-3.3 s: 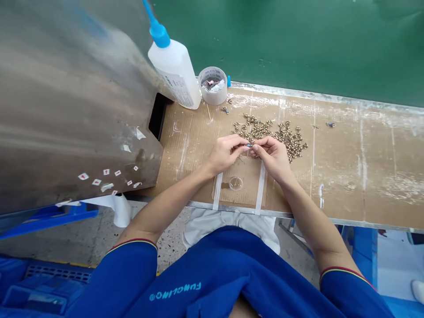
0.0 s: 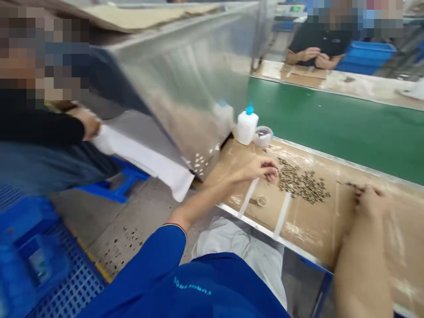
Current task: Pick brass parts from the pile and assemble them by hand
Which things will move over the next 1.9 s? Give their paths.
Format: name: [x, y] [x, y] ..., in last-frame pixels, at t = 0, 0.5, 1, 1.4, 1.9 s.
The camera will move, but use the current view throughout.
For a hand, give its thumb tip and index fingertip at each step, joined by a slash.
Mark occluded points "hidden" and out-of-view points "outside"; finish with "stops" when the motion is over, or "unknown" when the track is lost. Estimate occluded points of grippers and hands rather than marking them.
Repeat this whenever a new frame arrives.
left hand: [280, 174]/[276, 174] [280, 176]/[278, 175] [276, 175]/[272, 173] [275, 179]/[273, 178] [275, 185]/[275, 183]
right hand: [364, 164]/[367, 187] [365, 171]/[363, 178] [264, 194]/[261, 196] [265, 195]/[261, 200] [269, 192]/[267, 198]

